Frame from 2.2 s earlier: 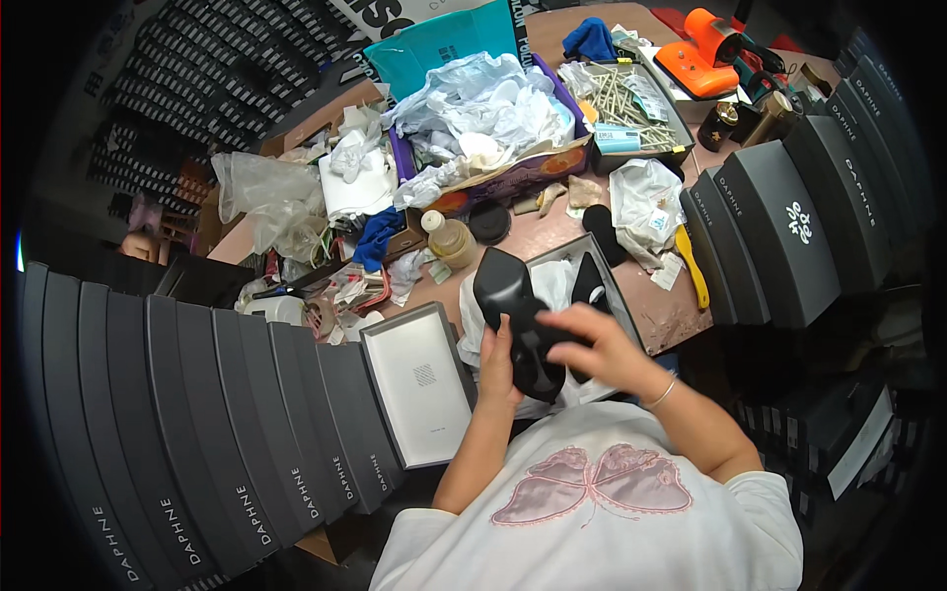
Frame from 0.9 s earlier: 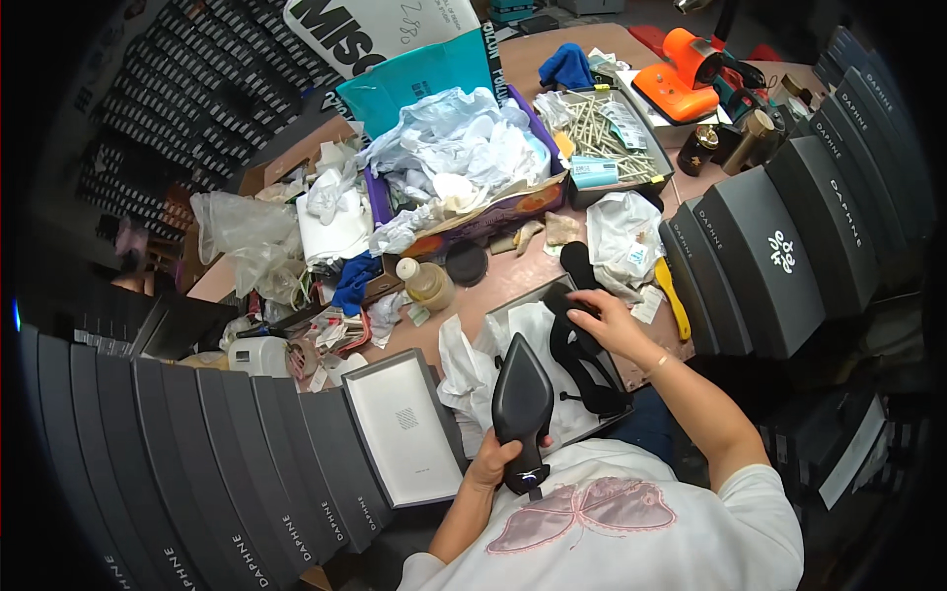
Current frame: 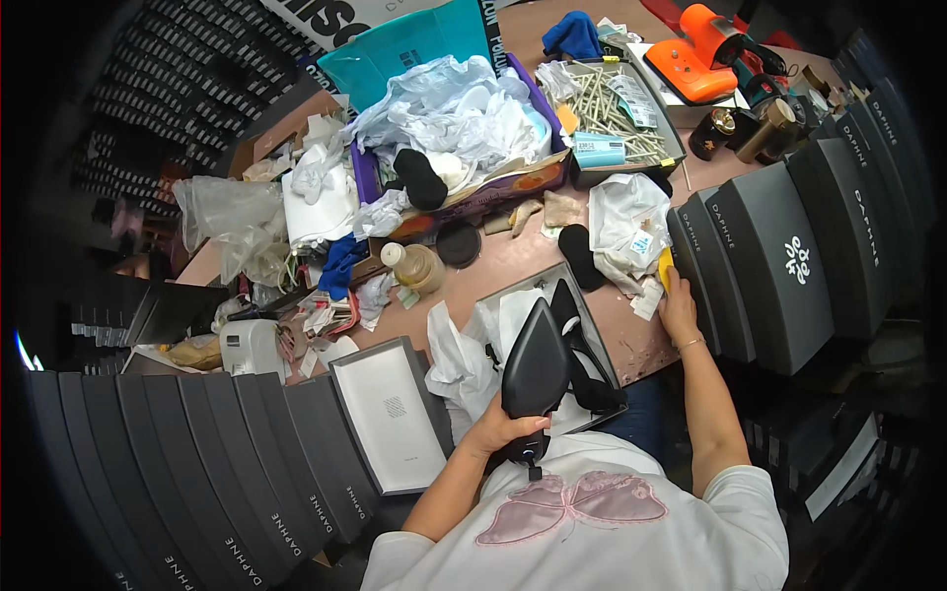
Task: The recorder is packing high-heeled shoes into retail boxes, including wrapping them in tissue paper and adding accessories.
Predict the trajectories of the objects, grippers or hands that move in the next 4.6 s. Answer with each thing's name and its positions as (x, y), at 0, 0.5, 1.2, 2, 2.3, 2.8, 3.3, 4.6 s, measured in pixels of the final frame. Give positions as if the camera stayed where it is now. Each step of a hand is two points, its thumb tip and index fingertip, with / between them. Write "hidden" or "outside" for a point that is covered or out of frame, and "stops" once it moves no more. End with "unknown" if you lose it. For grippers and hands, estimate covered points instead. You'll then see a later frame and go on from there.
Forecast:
black slingback high-heeled shoe: (533, 381) (547, 378) (505, 405) (497, 386) (495, 386) (501, 391) (487, 379) (471, 387)
yellow shoe brush: (666, 272) (620, 358) (674, 274) (681, 292) stops
white ribbed foam sheet: hidden hidden hidden (490, 316) (490, 316) (490, 316) (509, 351) (500, 353)
left hand: (541, 422)/(547, 398) (563, 423)/(563, 391) (521, 453)/(517, 412) (516, 428)/(485, 410) (502, 414)/(495, 393) (499, 413)/(500, 397) (487, 408)/(485, 391) (475, 463)/(485, 466)
right hand: (667, 298)/(671, 271) (644, 390)/(644, 355) (685, 308)/(685, 278) (498, 364)/(500, 347) (485, 380)/(486, 376) (486, 379)/(481, 374) (490, 343)/(487, 335) (517, 461)/(519, 450)

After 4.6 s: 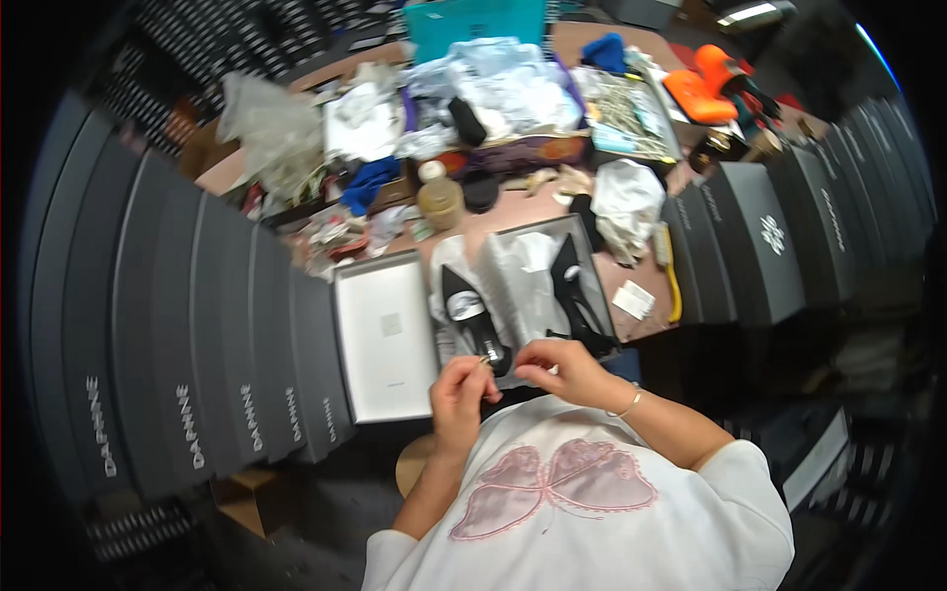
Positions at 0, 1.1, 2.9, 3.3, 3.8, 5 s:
small black strap buckle: (485, 362) (551, 312) (642, 379) (646, 383) (648, 378) (644, 374)
left hand: (480, 367)/(489, 373) (551, 321)/(556, 314) (635, 375)/(636, 378) stops
right hand: (521, 374)/(522, 365) (628, 278)/(627, 254) (650, 391)/(645, 389) (653, 395)/(649, 394) (654, 392)/(652, 393) (659, 391)/(655, 392)

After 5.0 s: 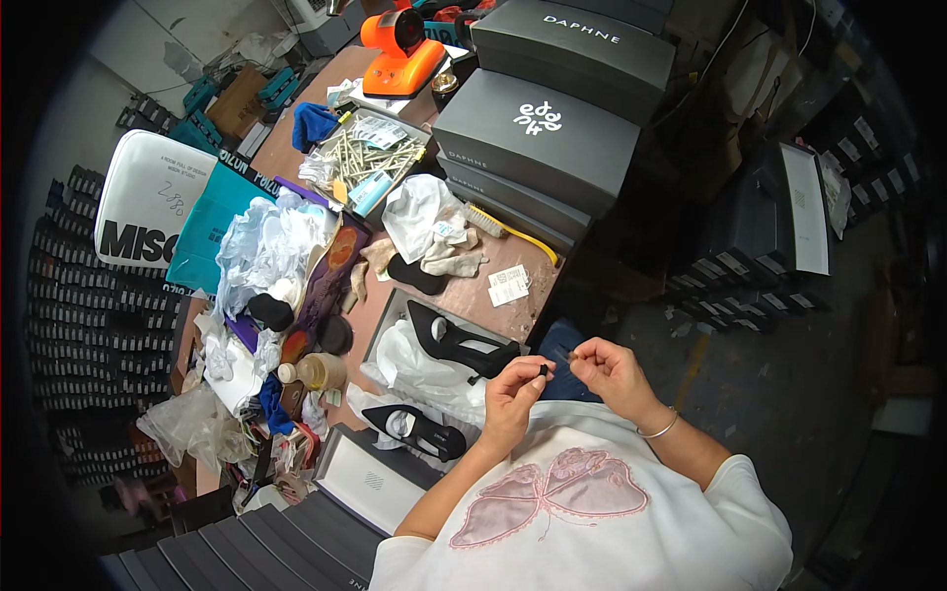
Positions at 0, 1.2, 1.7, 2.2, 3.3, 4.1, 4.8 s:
black slingback high-heeled shoe: (414, 430) (414, 430) (417, 422) (415, 423) (417, 415) (421, 414) (415, 408)
small black strap buckle: (543, 369) (359, 488) (438, 462) (437, 451) (456, 437) hidden hidden
left hand: (541, 381)/(546, 376) (368, 494)/(369, 485) (444, 469)/(440, 463) (440, 457)/(437, 454) (457, 440)/(448, 439) (451, 456)/(434, 436) (430, 436)/(436, 425)
right hand: (567, 372)/(570, 369) (463, 345)/(446, 326) (438, 441)/(441, 436) (431, 444)/(439, 439) (460, 434)/(462, 429) (453, 377)/(459, 378) (450, 448)/(423, 441)

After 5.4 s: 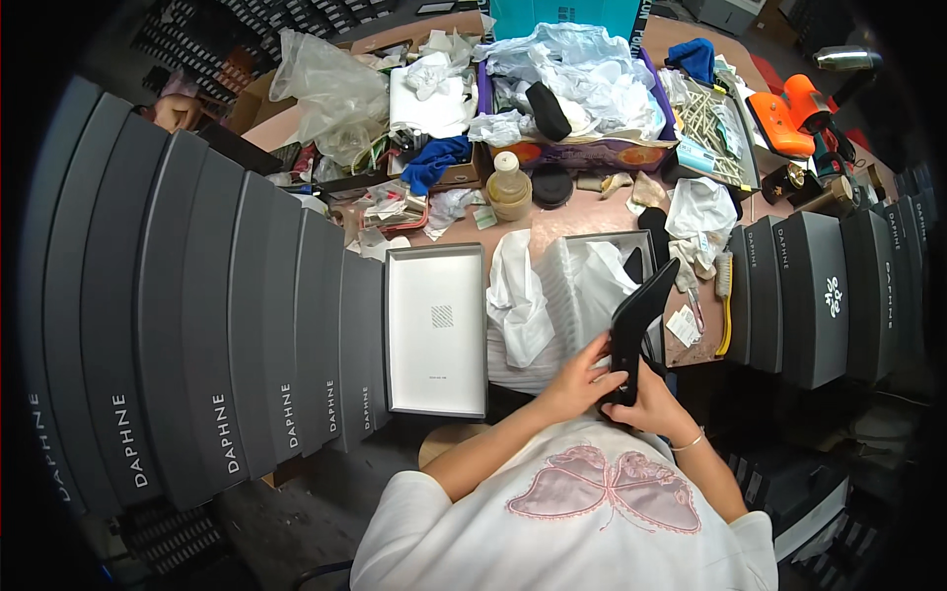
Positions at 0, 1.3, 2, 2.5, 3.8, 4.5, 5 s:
black slingback high-heeled shoe: (635, 325) (590, 381) (622, 360) (656, 345) hidden hidden hidden
black slingback high-heeled shoe: (633, 267) (633, 267) (633, 267) hidden (640, 307) (645, 318) (643, 277)
white translucent shoe bag: (518, 298) (511, 291) (593, 274) (660, 307) (705, 314) stops
left hand: (608, 366)/(602, 330) (537, 321)/(543, 303) (571, 320)/(592, 297) (644, 385)/(677, 379) (612, 333)/(600, 311) (632, 323)/(645, 330) (644, 307)/(626, 270)
right hand: (611, 409)/(621, 345) (643, 401)/(578, 368) (678, 366)/(614, 343) (683, 328)/(652, 305) (637, 373)/(648, 359) (635, 384)/(663, 332) (675, 398)/(685, 348)

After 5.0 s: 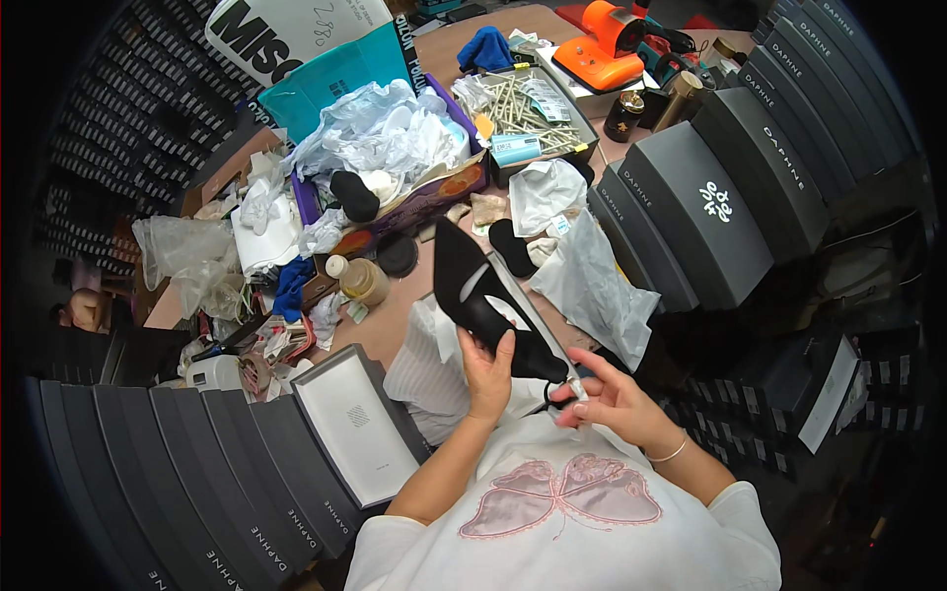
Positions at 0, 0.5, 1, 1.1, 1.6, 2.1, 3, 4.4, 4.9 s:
black slingback high-heeled shoe: (491, 307) (516, 319) (493, 316) (483, 333) (438, 365) (607, 333) (474, 429) (510, 397) (457, 459)
white translucent shoe bag: (440, 328) (440, 328) (440, 328) (440, 328) (440, 328) (440, 328) (372, 309) (387, 357) (374, 352)
left hand: (509, 333)/(476, 307) (520, 364)/(525, 349) (529, 355)/(522, 334) (528, 362)/(522, 341) (494, 373)/(487, 352) (444, 366)/(437, 329) (414, 328)/(406, 328) (401, 389)/(398, 372) (396, 365)/(395, 362)
right hand: (569, 408)/(563, 353) (580, 211)/(582, 211) (520, 218)/(526, 221) (448, 227)/(457, 229) (446, 297)/(434, 237) (626, 401)/(618, 350) (536, 435)/(490, 393) (602, 351)/(533, 385) (578, 402)/(513, 424)

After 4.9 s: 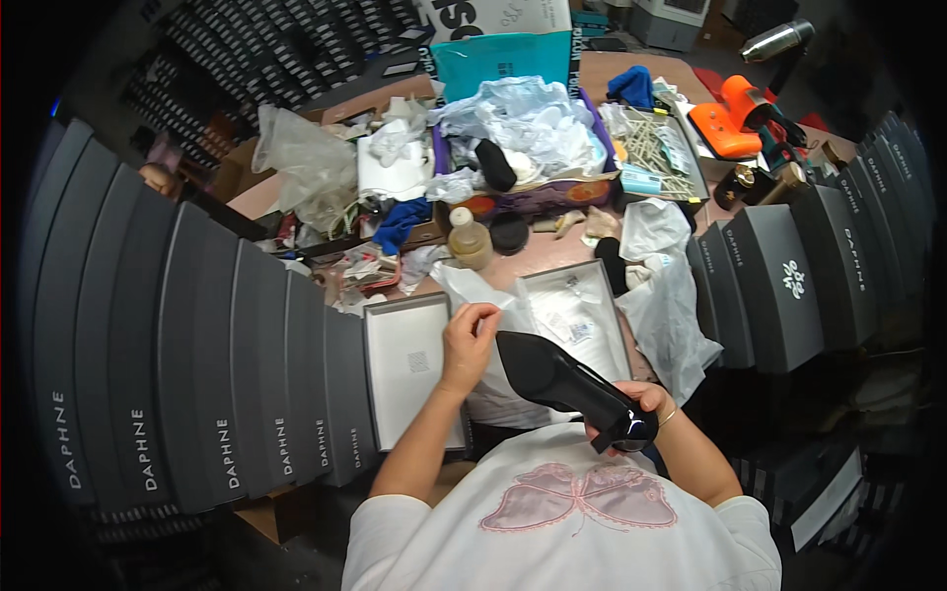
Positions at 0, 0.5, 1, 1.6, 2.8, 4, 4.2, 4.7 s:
black slingback high-heeled shoe: (574, 389) (544, 383) (535, 314) hidden hidden hidden hidden hidden
white translucent shoe bag: (478, 300) (494, 313) (530, 314) (535, 329) (704, 345) (694, 326) (708, 307) (594, 348)
white ribbed foam sheet: (500, 392) (500, 392) (500, 392) (500, 392) (500, 392) (558, 342) (577, 342) (612, 326)
left hand: (492, 319)/(491, 316) (487, 355)/(485, 355) (553, 401)/(553, 401) (515, 397)/(505, 376) (606, 345)/(598, 335) (577, 384)/(579, 346) (589, 381)/(595, 341) (524, 345)/(501, 311)
right hand: (650, 398)/(580, 407) (551, 370)/(519, 371) (526, 339)/(515, 329) (525, 350)/(518, 335) (697, 357)/(693, 340) (690, 359)/(689, 342) (710, 335)/(710, 322) (609, 378)/(598, 357)

